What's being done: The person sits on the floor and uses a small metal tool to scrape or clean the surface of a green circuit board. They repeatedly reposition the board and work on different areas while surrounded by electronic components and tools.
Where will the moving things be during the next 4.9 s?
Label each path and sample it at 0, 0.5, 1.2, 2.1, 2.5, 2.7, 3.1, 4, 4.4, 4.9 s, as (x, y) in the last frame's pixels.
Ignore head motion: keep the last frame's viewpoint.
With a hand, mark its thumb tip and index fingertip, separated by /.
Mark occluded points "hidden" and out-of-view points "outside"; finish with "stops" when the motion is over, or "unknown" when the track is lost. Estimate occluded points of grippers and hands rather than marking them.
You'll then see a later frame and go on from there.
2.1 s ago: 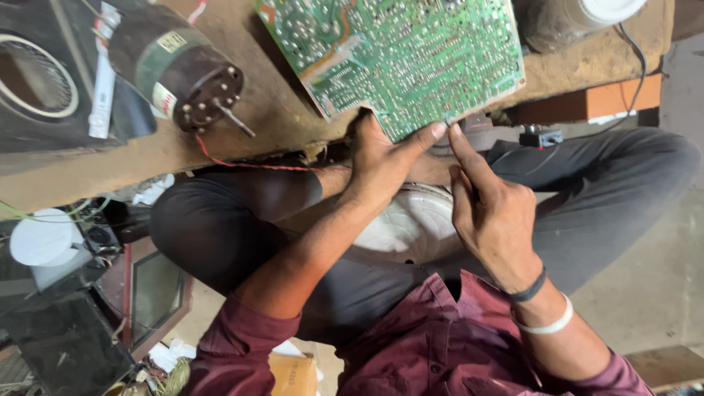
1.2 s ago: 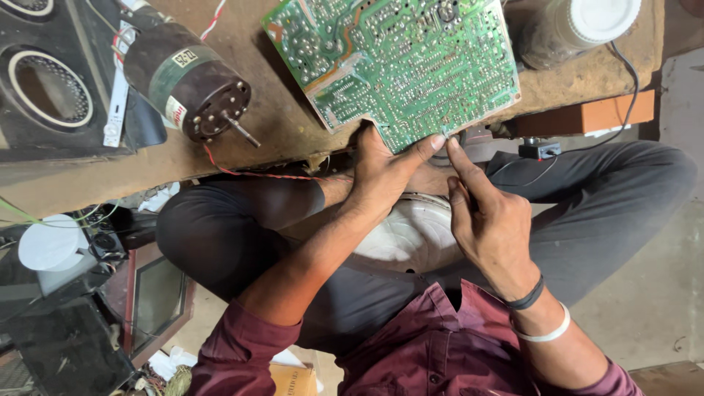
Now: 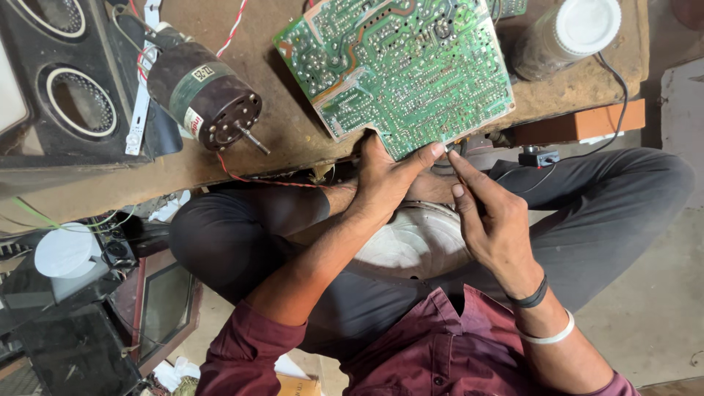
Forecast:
large green circuit board: (398, 65) (400, 64) (399, 64) (411, 70) (411, 68) (410, 71) (405, 70) (422, 95) (423, 88) (425, 106)
thin metal tweezers: (468, 191) (472, 208) (516, 186) (489, 161) (471, 174) (472, 172) (488, 176) (481, 147) (483, 157) (487, 178)
left hand: (438, 149)/(433, 126) (441, 149)/(435, 129) (440, 148)/(432, 126) (454, 161)/(445, 140) (443, 162)/(443, 144) (440, 161)/(440, 141) (430, 174)/(426, 150) (422, 181)/(420, 168) (393, 203)/(376, 212) (407, 93)/outside
right hand: (456, 187)/(453, 152) (483, 208)/(469, 171) (503, 168)/(484, 149) (463, 141)/(460, 127) (443, 146)/(439, 137) (446, 145)/(439, 137) (460, 144)/(456, 128) (465, 122)/(463, 108) (462, 132)/(464, 121) (458, 142)/(465, 131)

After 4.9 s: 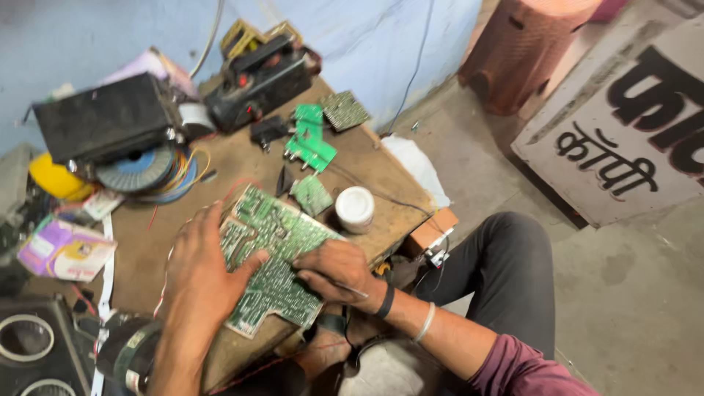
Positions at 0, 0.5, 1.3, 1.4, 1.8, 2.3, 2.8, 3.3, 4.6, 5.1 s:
large green circuit board: (269, 262) (277, 255) (279, 253) (278, 248) (276, 253) (272, 257) (267, 253) (264, 244) (264, 243) (253, 253)
thin metal tweezers: (330, 282) (328, 277) (333, 276) (333, 273) (334, 272) (327, 281) (331, 275) (327, 272) (317, 275) (333, 258)
left hand: (260, 257)/(215, 210) (268, 251)/(226, 212) (272, 248)/(228, 212) (269, 249)/(228, 214) (267, 251)/(220, 218) (261, 253)/(218, 218) (255, 250)/(217, 216) (261, 246)/(211, 191) (247, 174)/(246, 182) (243, 175)/(226, 180)
right hand: (299, 272)/(298, 264) (304, 268)/(303, 263) (308, 265)/(310, 259) (311, 266)/(313, 260) (310, 266)/(311, 258) (305, 272)/(307, 266) (307, 268)/(310, 261) (300, 261)/(295, 260) (307, 267)/(302, 265) (315, 254)/(313, 246)

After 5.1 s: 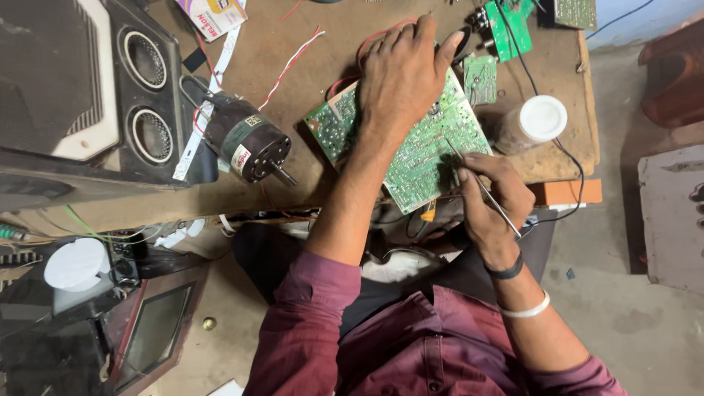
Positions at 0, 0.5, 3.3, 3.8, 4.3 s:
left hand: (458, 38)/(424, 34) (437, 28)/(420, 29) unknown
right hand: (464, 171)/(471, 162) (468, 175)/(472, 168) (464, 161)/(460, 146) stops

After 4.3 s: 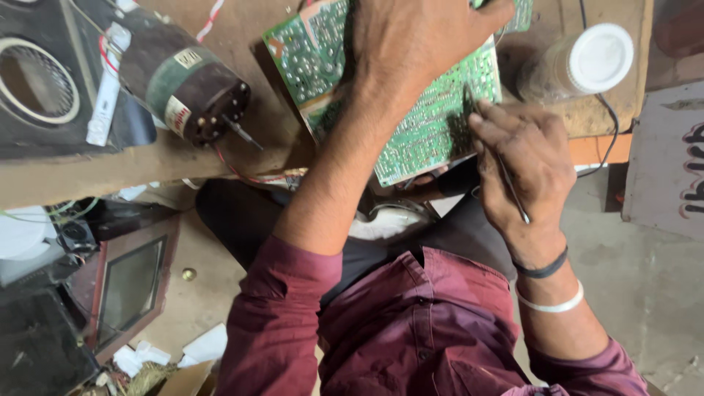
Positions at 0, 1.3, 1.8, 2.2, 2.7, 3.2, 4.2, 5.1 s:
large green circuit board: (391, 81) (388, 78) (388, 79) (382, 87) (369, 92) (387, 83) (378, 84) (385, 86)
thin metal tweezers: (498, 156) (488, 150) (489, 157) (491, 156) (483, 178) (494, 170) (476, 157) (482, 163)
left hand: outside/(449, 7) outside outside (482, 2)/(446, 1) (474, 22)/outside (470, 1)/outside (473, 11)/outside (470, 8)/outside
right hand: (478, 140)/(475, 119) (469, 141)/(466, 130) (473, 143)/(465, 125) (475, 148)/(468, 129) (470, 148)/(456, 128) (477, 163)/(473, 128) (459, 151)/(453, 127) (466, 152)/(458, 129)

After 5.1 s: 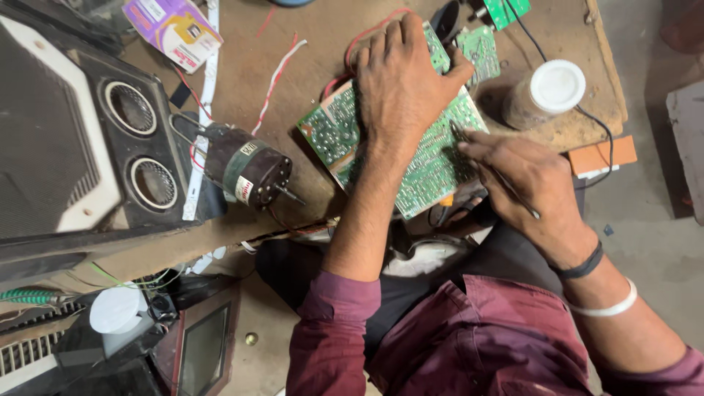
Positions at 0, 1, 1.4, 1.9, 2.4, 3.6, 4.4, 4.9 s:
large green circuit board: (398, 123) (399, 126) (397, 128) (398, 125) (392, 123) (390, 126) (418, 132) (418, 133)
thin metal tweezers: (495, 172) (497, 171) (500, 172) (497, 168) (492, 163) (491, 173) (512, 174) (508, 165)
left hand: (456, 47)/(414, 36) (460, 48)/(416, 31) (453, 49)/(413, 31) (453, 52)/(409, 30) (450, 50)/(408, 36) (454, 55)/(407, 31) (477, 50)/(440, 30) (484, 57)/(445, 33)
right hand: (479, 165)/(466, 147) (484, 167)/(471, 147) (483, 165)/(468, 146) (480, 164)/(467, 147) (480, 162)/(466, 145) (473, 167)/(461, 152) (497, 170)/(485, 147) (494, 167)/(486, 146)

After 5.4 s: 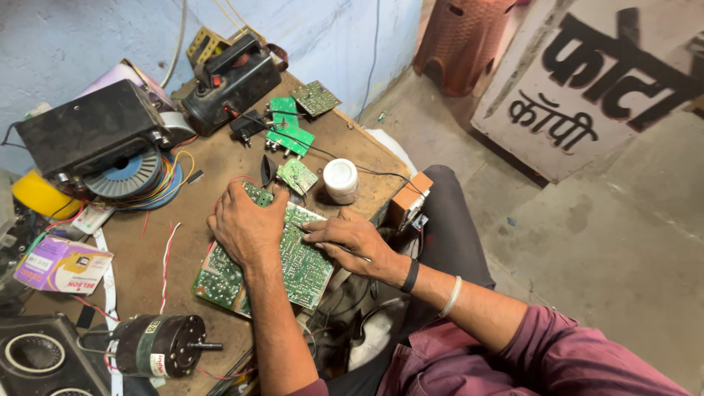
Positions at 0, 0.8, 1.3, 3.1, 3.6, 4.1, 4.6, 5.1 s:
large green circuit board: (269, 253) (246, 258) (244, 257) (254, 262) stops
thin metal tweezers: (334, 243) (322, 253) (316, 248) (325, 244) stops
left hand: (276, 189)/(248, 186) (256, 191)/(220, 195) (254, 191)/(212, 192) (260, 192)/(238, 201) (257, 194)/(241, 211) unknown
right hand: (325, 246)/(308, 239) (311, 254)/(297, 248) (307, 250)/(294, 246) (313, 246)/(304, 243) stops

